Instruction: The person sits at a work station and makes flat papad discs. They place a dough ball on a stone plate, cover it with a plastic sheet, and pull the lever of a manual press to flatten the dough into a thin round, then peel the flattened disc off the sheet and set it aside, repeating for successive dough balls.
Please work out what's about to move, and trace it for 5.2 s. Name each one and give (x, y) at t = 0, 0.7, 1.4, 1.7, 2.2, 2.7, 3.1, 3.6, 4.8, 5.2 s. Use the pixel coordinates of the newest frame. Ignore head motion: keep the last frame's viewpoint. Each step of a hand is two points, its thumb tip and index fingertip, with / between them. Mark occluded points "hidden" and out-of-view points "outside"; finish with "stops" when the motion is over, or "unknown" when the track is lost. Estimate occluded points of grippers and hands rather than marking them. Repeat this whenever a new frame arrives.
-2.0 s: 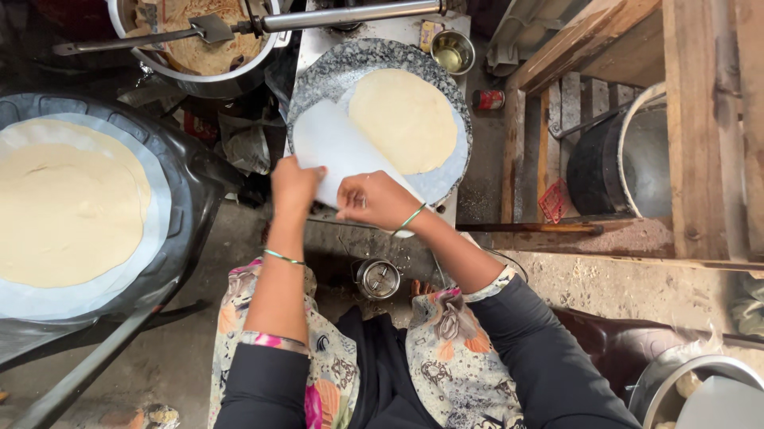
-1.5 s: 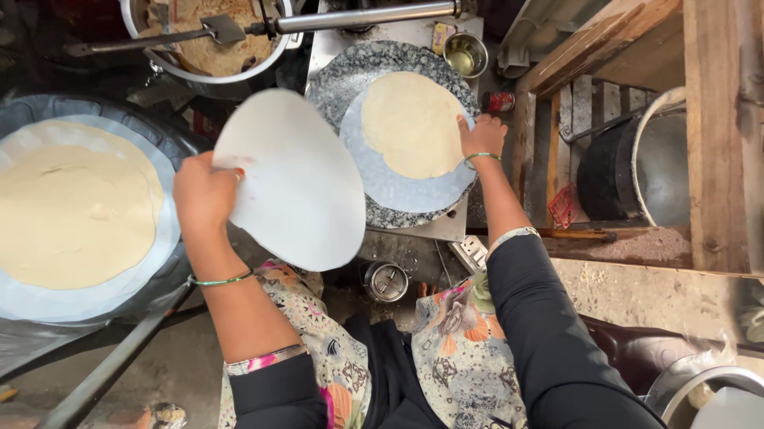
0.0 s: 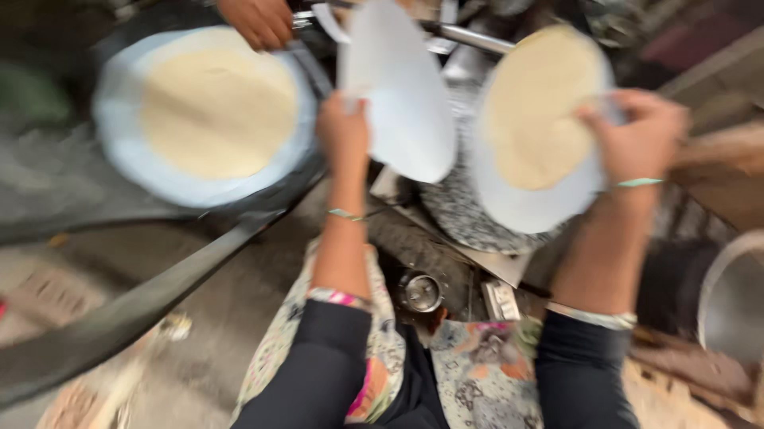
round translucent plastic sheet: (396, 95) (463, 172) (458, 156) (483, 144) (482, 183) (478, 238) (485, 267) (484, 265) (483, 222) (491, 198)
flat dough disc on plastic sheet: (543, 117) (284, 93) (232, 90) stops
left hand: (364, 100)/(348, 95) (447, 125)/(441, 122) (456, 128)/(448, 126) (459, 137)/(444, 131) (436, 150)/(417, 141) (419, 177)/(426, 177) (415, 212)/(413, 197) (412, 211)/(397, 194) (417, 204)/(415, 195) (433, 186)/(428, 176)
right hand: (581, 118)/(599, 108) (227, 25)/(228, 4) (406, 50)/(407, 44) (592, 255)/(590, 247) outside outside outside outside unknown

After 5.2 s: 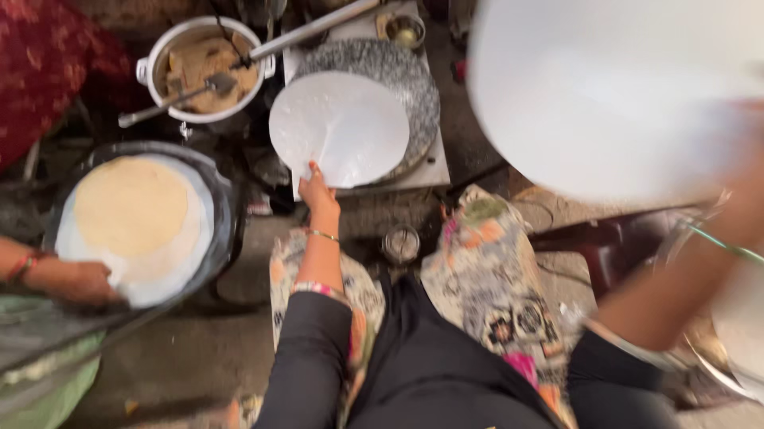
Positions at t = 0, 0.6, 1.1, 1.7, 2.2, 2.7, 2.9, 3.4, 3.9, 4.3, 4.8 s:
round translucent plastic sheet: (339, 127) (336, 92) (326, 77) (362, 101) (373, 150) (367, 86) (361, 80) (358, 76) (349, 78) stops
round translucent plastic sheet: (615, 89) (404, 37) (475, 28) (457, 34) (351, 61) (273, 80) (280, 82) (286, 88) (287, 90) (294, 84) (285, 89)
left hand: (312, 157)/(307, 154) (327, 126)/(326, 124) (323, 134)/(319, 134) (339, 138)/(330, 139) (317, 109)/(323, 112) (287, 138)/(277, 128) (293, 140)/(283, 131) (301, 145)/(294, 138) (302, 146)/(297, 140) (303, 141)/(298, 133) (298, 144)/(293, 136)
right hand: (731, 109)/(730, 102) (441, 98)/(442, 86) (488, 99)/(491, 88) (475, 96)/(480, 85) (407, 93)/(403, 84) (355, 140)/(358, 106) (350, 136)/(354, 100) (351, 140)/(356, 105) (388, 45)/(400, 29) (376, 24)/(397, 42) (371, 97)/(369, 96)

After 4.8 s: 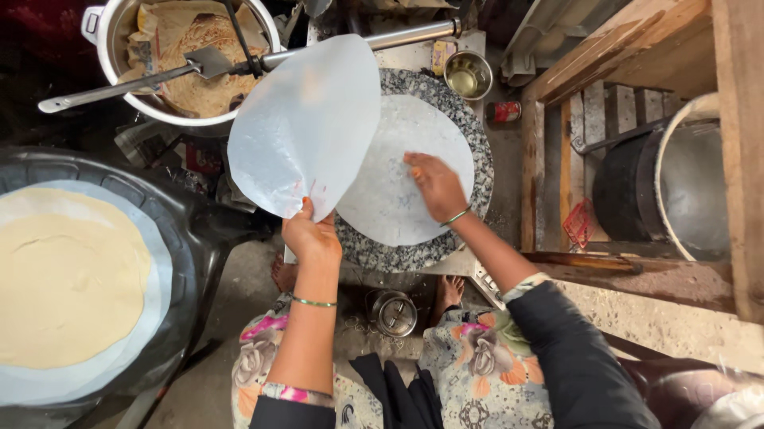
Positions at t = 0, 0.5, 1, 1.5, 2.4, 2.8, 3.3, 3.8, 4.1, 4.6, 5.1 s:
round translucent plastic sheet: (304, 129) (321, 124) (310, 120) (328, 116) (425, 216) (369, 163) (346, 171) (321, 180) (304, 178) (285, 168) (291, 152)
dough ball: hidden hidden hidden hidden hidden hidden hidden hidden outside (564, 280) (399, 151)
left hand: (304, 200)/(298, 183) (316, 192)/(303, 179) (308, 190)/(299, 175) (305, 183)/(298, 158) (352, 211)/(367, 190) (338, 184)/(339, 166) unknown
right hand: (412, 166)/(407, 157) (394, 137)/(396, 113) (409, 165)/(431, 134) (386, 196)/(394, 159) (428, 198)/(448, 160) (389, 234)/(395, 194) (699, 404)/(699, 406) (736, 415)/(742, 413) outside (580, 277)/(564, 259) (378, 183)/(378, 157)

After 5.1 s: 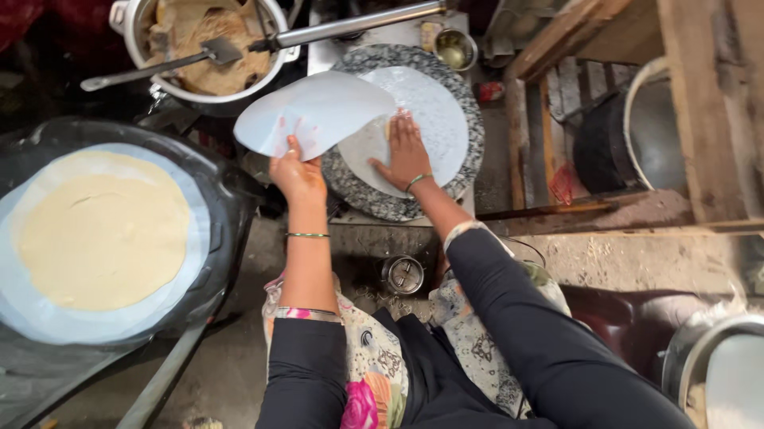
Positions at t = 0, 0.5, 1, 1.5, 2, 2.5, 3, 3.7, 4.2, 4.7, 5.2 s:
round translucent plastic sheet: (310, 114) (310, 119) (313, 117) (311, 117) (315, 116) (318, 116) (319, 115) (312, 115) (320, 110) (414, 98) (404, 126)
dough ball: (400, 117) (400, 122) (404, 126) (399, 127) (405, 127) (402, 131) (393, 129) (404, 131) (406, 124) (409, 129) (409, 129)
left hand: (290, 129)/(280, 112) (290, 138)/(280, 120) (293, 138)/(285, 121) (294, 134)/(286, 117) (296, 132)/(288, 116) (298, 134)/(291, 116) (300, 133)/(291, 116) (300, 135)/(293, 118) (310, 130)/(303, 114) (369, 147)/(395, 125) (353, 150)/(362, 133)
right hand: (383, 146)/(382, 124) (383, 129)/(389, 100) (398, 142)/(408, 118) (393, 121)/(401, 94) (382, 139)/(391, 124) (403, 146)/(419, 124) (374, 126)/(389, 100) (375, 155)/(400, 120) (365, 144)/(397, 115) (410, 192)/(424, 163) (415, 203)/(419, 191)

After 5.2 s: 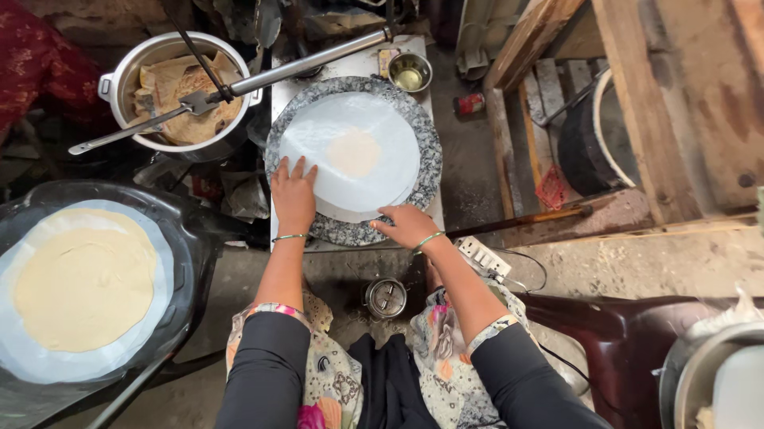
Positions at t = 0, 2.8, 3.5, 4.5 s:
steel roller press lever: (310, 61) (308, 95) (347, 152) (318, 168)
brown lever rod: (519, 222) hidden (518, 226) (544, 277)
left hand: (307, 180)/(315, 162) (248, 136)/(251, 134) (389, 312)/(383, 305) (402, 313)/(388, 304)
right hand: (373, 226)/(382, 213) (505, 179)/(504, 181) (539, 204)/(542, 185) (568, 273)/(573, 266)

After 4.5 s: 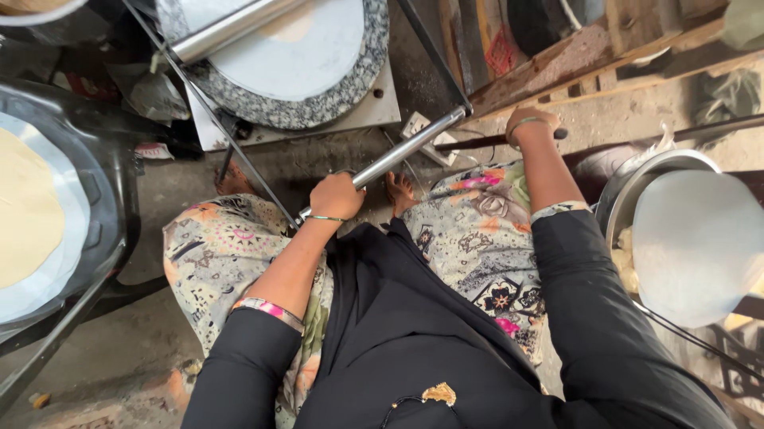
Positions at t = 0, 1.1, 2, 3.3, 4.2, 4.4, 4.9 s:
steel roller press lever: (239, 24) (260, 11) (269, 1) (267, 4) (258, 13) (264, 10) (268, 4)
brown lever rod: (495, 141) (488, 137) (479, 136) (476, 136) (477, 132) (478, 126) (474, 81)
right hand: (517, 133)/(522, 126) (508, 140)/(518, 126) (501, 137)/(505, 120) (504, 134)/(505, 121) (498, 124)/(505, 113) (501, 120)/(503, 111) (506, 68)/(506, 73)

